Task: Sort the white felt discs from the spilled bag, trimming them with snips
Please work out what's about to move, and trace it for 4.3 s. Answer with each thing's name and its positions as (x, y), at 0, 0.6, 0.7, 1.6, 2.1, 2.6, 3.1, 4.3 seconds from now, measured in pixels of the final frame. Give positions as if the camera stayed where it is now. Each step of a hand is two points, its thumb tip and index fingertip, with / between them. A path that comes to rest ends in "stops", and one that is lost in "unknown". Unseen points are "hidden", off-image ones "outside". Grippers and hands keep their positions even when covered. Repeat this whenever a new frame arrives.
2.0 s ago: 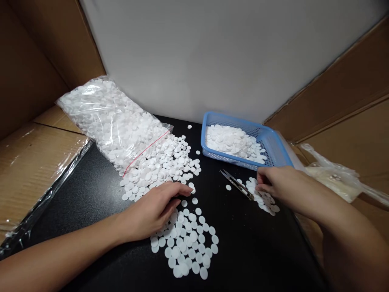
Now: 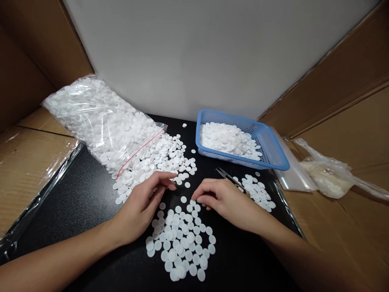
left hand: (162, 186)/(175, 178) (153, 174)/(162, 165) (150, 173)/(161, 166) (158, 197)/(155, 202) (157, 181)/(163, 186) (168, 189)/(178, 184) (175, 219)/(188, 202) (168, 205)/(163, 211)
right hand: (200, 195)/(193, 202) (188, 190)/(186, 192) (187, 188)/(185, 189) (182, 181)/(181, 187) (184, 185)/(182, 189) (185, 189)/(186, 195) (186, 192)/(184, 199) (188, 188)/(187, 191)

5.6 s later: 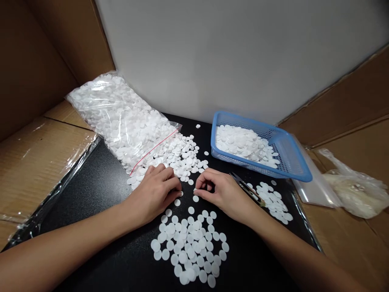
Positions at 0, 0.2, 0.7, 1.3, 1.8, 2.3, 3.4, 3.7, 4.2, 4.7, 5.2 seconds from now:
left hand: (180, 191)/(179, 192) (175, 185)/(179, 185) (175, 203)/(176, 202) (166, 173)/(172, 177) (167, 176)/(172, 181) (178, 183)/(174, 184) (174, 182)/(172, 182) (180, 187)/(174, 191) (180, 196)/(180, 200) (164, 176)/(177, 179) (162, 193)/(163, 193)
right hand: (195, 190)/(198, 192) (194, 189)/(194, 195) (195, 201)/(200, 202) (201, 189)/(184, 193) (200, 205)/(179, 213) (194, 181)/(192, 184) (190, 184)/(190, 182) (189, 185)/(190, 191) (199, 193)/(201, 197) (188, 193)/(187, 194) (199, 178)/(198, 182)

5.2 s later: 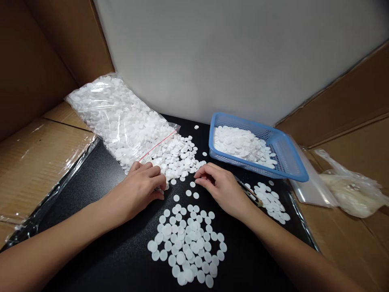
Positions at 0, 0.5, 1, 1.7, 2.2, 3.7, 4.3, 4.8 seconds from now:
white felt disc: hidden hidden hidden hidden hidden (175, 203) (172, 193) (172, 194)
left hand: (161, 193)/(161, 193) (175, 194)/(177, 202) (165, 178)/(170, 182) (161, 197)/(154, 197) (167, 195)/(158, 199) (177, 206)/(172, 206) (178, 192)/(174, 188) (174, 189)/(169, 190)
right hand: (197, 178)/(196, 182) (195, 203)/(198, 207) (196, 193)/(190, 199) (180, 200)/(181, 204) (179, 181)/(179, 189) (185, 197)/(191, 205) (166, 196)/(179, 202) (174, 179)/(180, 194)

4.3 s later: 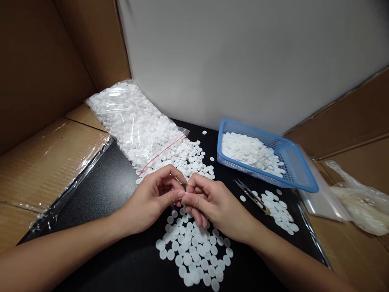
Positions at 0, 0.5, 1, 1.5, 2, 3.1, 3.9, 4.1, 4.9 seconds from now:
left hand: (190, 191)/(186, 187) (187, 188)/(181, 189) (174, 185)/(178, 192) (173, 204)/(186, 210) (160, 180)/(164, 185) (176, 195)/(176, 193) (183, 192)/(185, 195) (182, 196)/(184, 200) (181, 204)/(175, 212)
right hand: (179, 195)/(190, 202) (188, 178)/(191, 194) (203, 228)/(213, 237) (194, 199)/(190, 207) (182, 202)/(184, 207) (186, 191)/(185, 192) (197, 195)/(200, 198) (200, 191)/(202, 195) (204, 196)/(205, 201)

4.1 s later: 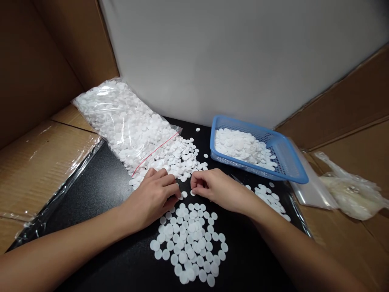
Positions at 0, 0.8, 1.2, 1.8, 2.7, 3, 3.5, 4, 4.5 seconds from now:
left hand: (176, 196)/(178, 200) (174, 204)/(168, 212) (160, 179)/(160, 184) (181, 208)/(177, 208) (175, 206)/(173, 209) (161, 186)/(164, 190) (169, 197)/(163, 200) (170, 196)/(175, 200) (168, 212)/(174, 220)
right hand: (193, 190)/(195, 194) (198, 194)/(198, 200) (189, 198)/(192, 199) (192, 195)/(194, 197) (195, 196)/(191, 198) (197, 197)/(194, 199) (195, 192)/(188, 192) (193, 193)/(183, 193) (186, 194)/(183, 198)

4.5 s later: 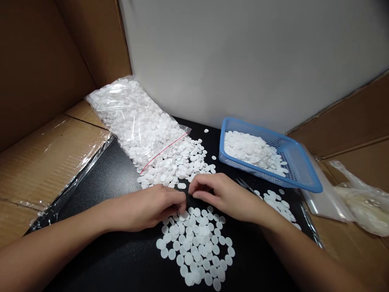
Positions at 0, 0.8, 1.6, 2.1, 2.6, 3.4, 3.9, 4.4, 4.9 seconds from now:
metal thread snips: (247, 187) (247, 187) (247, 187) (247, 187) (247, 187) (247, 187) (247, 187) (247, 187) (258, 201)
white felt disc: hidden hidden hidden hidden hidden (181, 187) (186, 195) (194, 203) (194, 199)
left hand: (176, 210)/(182, 218) (183, 186)/(181, 187) (161, 167)/(169, 170) (162, 175)/(170, 180) (170, 183)/(176, 188) (176, 183)/(179, 188) (187, 194)/(183, 193) (203, 211)/(195, 192) (200, 202)/(197, 194)
right hand: (195, 193)/(191, 197) (196, 189)/(200, 193) (184, 188)/(181, 186) (188, 187)/(183, 193) (185, 194)/(185, 194) (183, 195)/(184, 196) (188, 192)/(191, 195) (251, 188)/(252, 191) (249, 186)/(256, 195)

